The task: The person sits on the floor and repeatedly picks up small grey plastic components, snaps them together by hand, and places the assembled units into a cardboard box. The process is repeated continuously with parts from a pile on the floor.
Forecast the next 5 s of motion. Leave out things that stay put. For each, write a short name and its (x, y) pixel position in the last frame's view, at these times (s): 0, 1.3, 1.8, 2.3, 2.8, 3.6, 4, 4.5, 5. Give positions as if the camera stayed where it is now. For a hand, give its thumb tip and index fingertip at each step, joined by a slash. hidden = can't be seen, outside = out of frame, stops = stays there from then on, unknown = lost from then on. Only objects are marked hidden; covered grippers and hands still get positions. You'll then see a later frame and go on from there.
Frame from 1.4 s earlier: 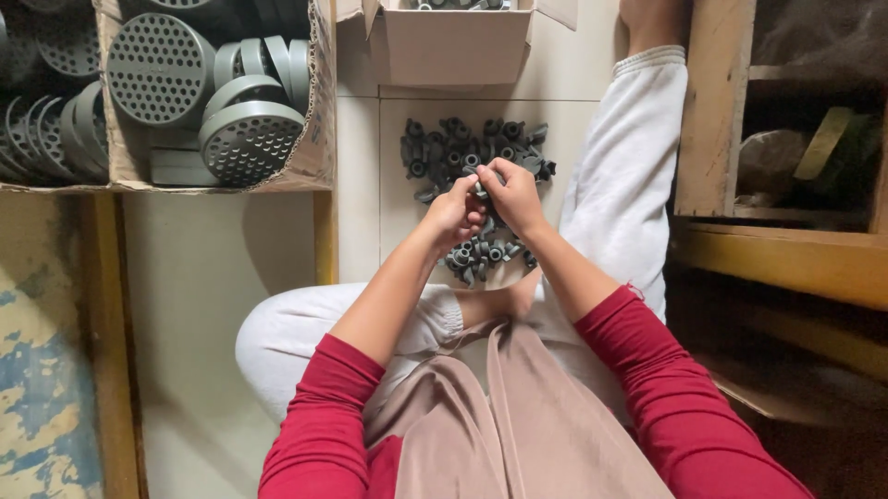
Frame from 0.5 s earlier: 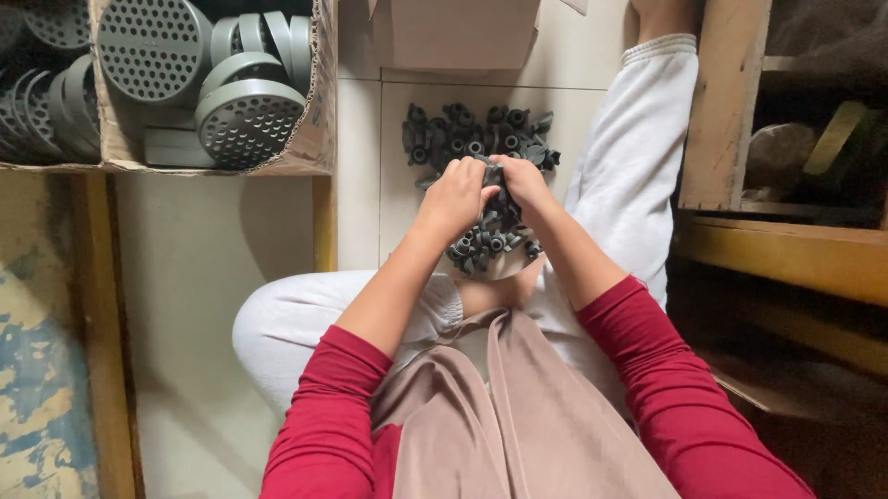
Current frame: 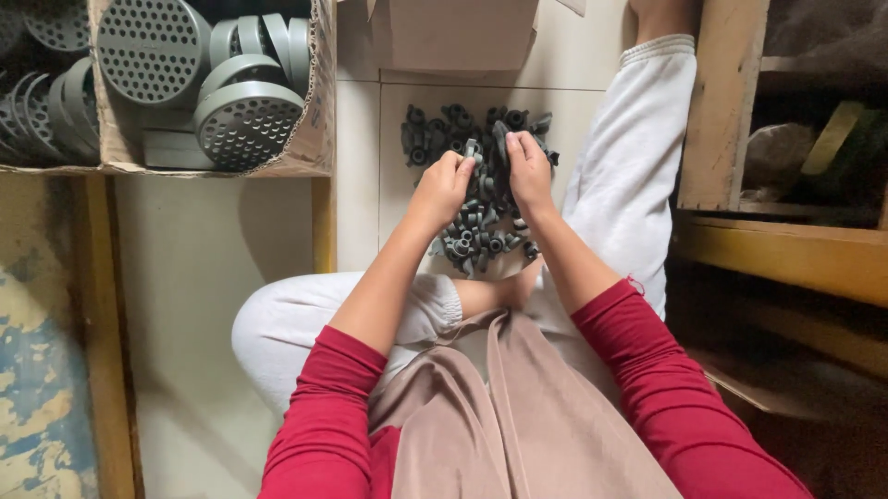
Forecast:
dark grey cloth: (501, 155) (482, 155) (499, 167) (518, 154) (510, 145) (506, 159) (500, 157) (499, 179) (499, 167)
small grey plastic fitting: (472, 150) (472, 156) (482, 150) (493, 162) (496, 169) (480, 146) (481, 151) (480, 144) (501, 122)
left hand: (471, 159)/(464, 172) (472, 169)/(474, 159) (482, 160)/(479, 145) (486, 160)/(492, 151) (493, 172)/(491, 160) (473, 152)/(477, 132) (477, 157)/(481, 138) (481, 158)/(473, 142) (476, 146)/(467, 147)
right hand: (513, 136)/(503, 144) (476, 155)/(466, 133) (496, 142)/(487, 132) (529, 120)/(504, 113) (501, 135)/(490, 126) (517, 129)/(512, 124) (496, 145)/(503, 143) (501, 137)/(484, 120) (516, 120)/(493, 116)

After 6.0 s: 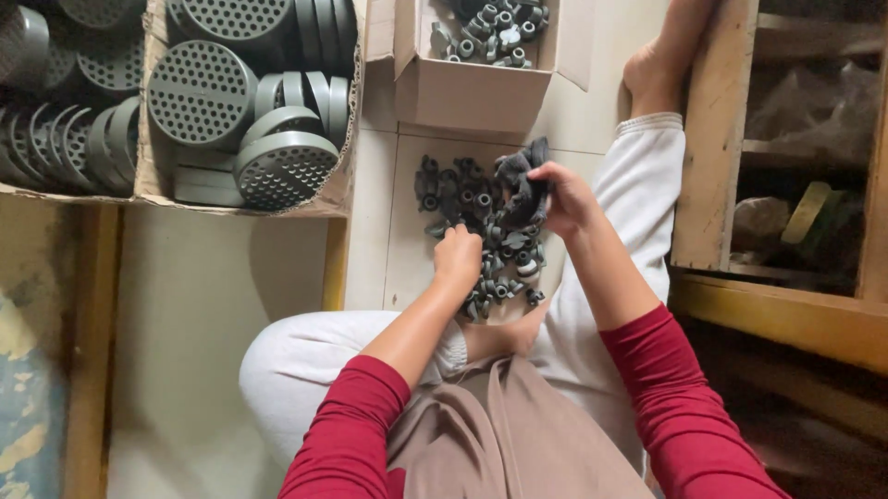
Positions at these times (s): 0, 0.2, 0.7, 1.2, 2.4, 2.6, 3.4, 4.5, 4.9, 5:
dark grey cloth: (523, 187) (525, 215) (520, 216) (503, 212) (501, 212) (516, 210) (516, 208) (514, 208) (513, 217) (506, 224)
small grey plastic fitting: hidden hidden (472, 237) (492, 203) (484, 211) (489, 201) (486, 184) (497, 201) (493, 190) (488, 189)
left hand: (466, 255)/(468, 250) (464, 251)/(463, 242) (470, 250)/(465, 228) (493, 217)/(499, 188) (479, 201)/(486, 199) (480, 198)/(489, 188) (484, 196)/(473, 162) (504, 212)/(481, 186) (491, 199)/(482, 178) (485, 198)/(478, 174)
right hand: (527, 177)/(519, 165) (532, 204)/(517, 195) (521, 193)/(514, 192) (508, 191)/(484, 196) (490, 217)/(491, 191) (524, 194)/(531, 169) (522, 189)/(516, 176) (515, 190)/(505, 181) (524, 187)/(515, 179) (517, 194)/(507, 188)

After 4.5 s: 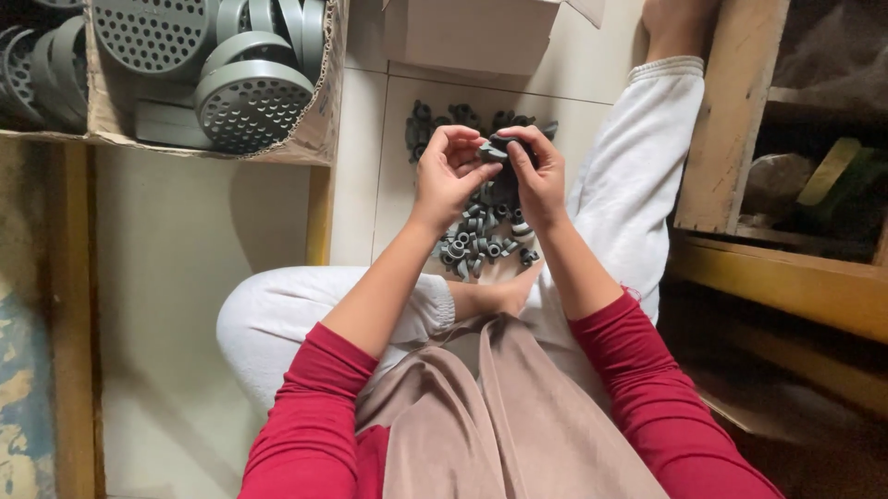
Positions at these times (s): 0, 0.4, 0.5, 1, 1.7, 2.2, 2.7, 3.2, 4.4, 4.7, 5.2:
dark grey cloth: (509, 159) (508, 170) (502, 178) (518, 164) (511, 158) (508, 176) (504, 176) (505, 168) (496, 193) (523, 108) (521, 25)
small grey plastic fitting: (491, 151) (488, 140) (482, 138) (493, 147) (492, 157) (494, 156) (470, 134) (480, 145) (487, 155) hidden hidden
left hand: (498, 164)/(475, 134) (485, 150)/(476, 125) (478, 148)/(472, 120) (490, 160)/(485, 131) (488, 170)/(490, 150) (487, 156)/(486, 137) (456, 133)/(459, 123) (471, 148)/(472, 139) (479, 165)/(474, 142) (441, 230)/(434, 224) (456, 231)/(451, 212)
right hand: (511, 139)/(500, 129) (522, 137)/(513, 128) (514, 145)/(504, 139) (516, 144)/(510, 134) (494, 152)/(497, 143) (505, 147)/(495, 139) (508, 154)/(500, 142) (487, 168)/(481, 162) (497, 154)/(487, 136) (544, 67)/(521, 56) outside

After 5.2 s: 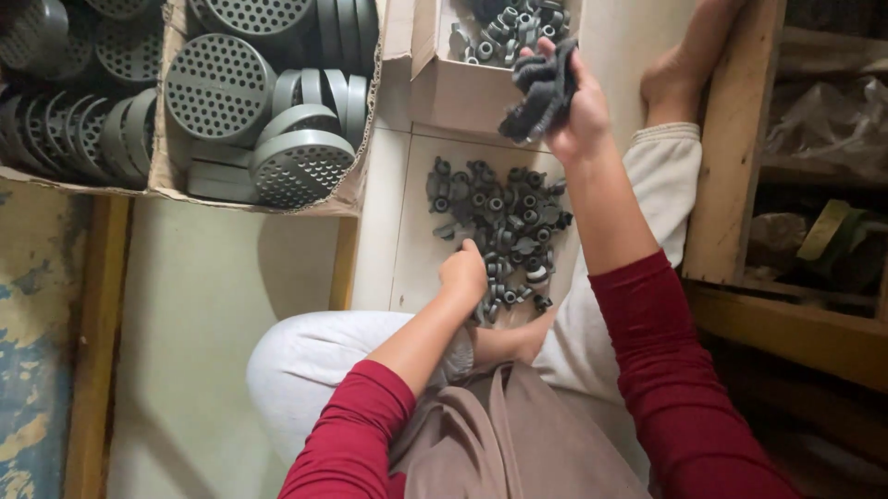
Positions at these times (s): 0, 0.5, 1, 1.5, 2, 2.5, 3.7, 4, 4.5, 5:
dark grey cloth: (541, 94) (541, 219) (526, 216) (517, 209) (535, 217) (528, 223) (538, 215) (548, 210) (535, 217) (528, 221)
small grey plastic fitting: hidden (475, 232) (503, 220) (501, 210) (525, 222) (520, 202) (526, 212) (515, 207) (527, 209) (533, 208)
left hand: (473, 273)/(467, 255) (478, 258)/(468, 237) (505, 230)/(502, 204) (519, 225)/(502, 210) (529, 226)/(525, 214) (516, 213)/(507, 200) (522, 216)/(527, 201) (512, 210)/(517, 194) (545, 223)/(530, 199) (531, 225)/(536, 202)
right hand: (576, 50)/(542, 42) (540, 216)/(535, 198) (531, 216)/(530, 209) (519, 203)/(509, 185) (546, 188)/(530, 189) (541, 209)/(533, 194) (556, 189)/(551, 186) (574, 187)/(562, 181) (553, 194)/(547, 194) (540, 201)/(535, 196)

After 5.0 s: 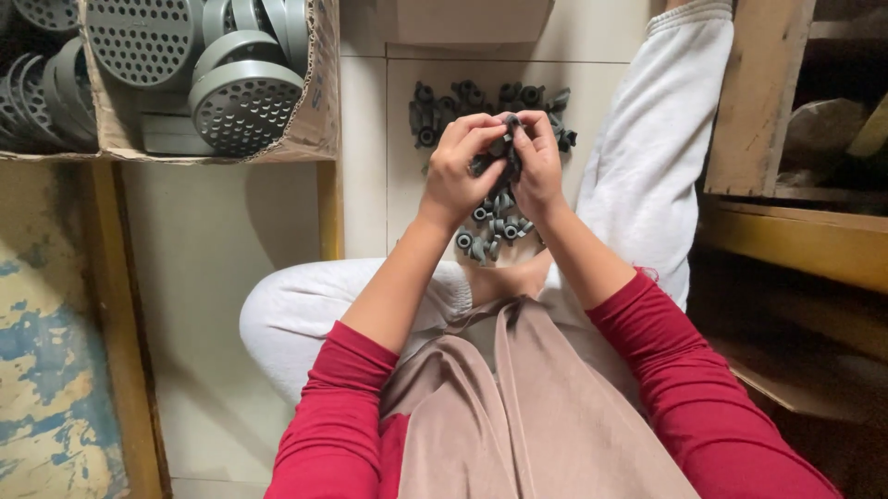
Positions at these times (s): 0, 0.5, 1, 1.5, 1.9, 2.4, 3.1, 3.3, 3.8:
dark grey cloth: (505, 152) (511, 144) (508, 152) (514, 149) (518, 154) (513, 187) (513, 150) (515, 141) (506, 150)
small grey plastic fitting: (506, 136) (498, 140) (486, 152) (496, 146) (511, 145) (508, 162) (486, 135) (487, 132) (479, 140)
left hand: (505, 157)/(505, 129) (505, 157)/(492, 141) (483, 147)/(487, 159) (492, 147)/(494, 148) (512, 167)/(512, 141) (506, 163)/(513, 157) (483, 143)/(474, 119) (484, 141)/(476, 118) (473, 134)/(471, 135)
right hand: (516, 127)/(511, 122) (506, 135)/(516, 127) (497, 150)/(509, 138) (505, 146)/(507, 138) (514, 132)/(515, 126) (510, 135)/(510, 150) (508, 129)/(505, 119) (506, 139)/(502, 121) (496, 152)/(493, 141)

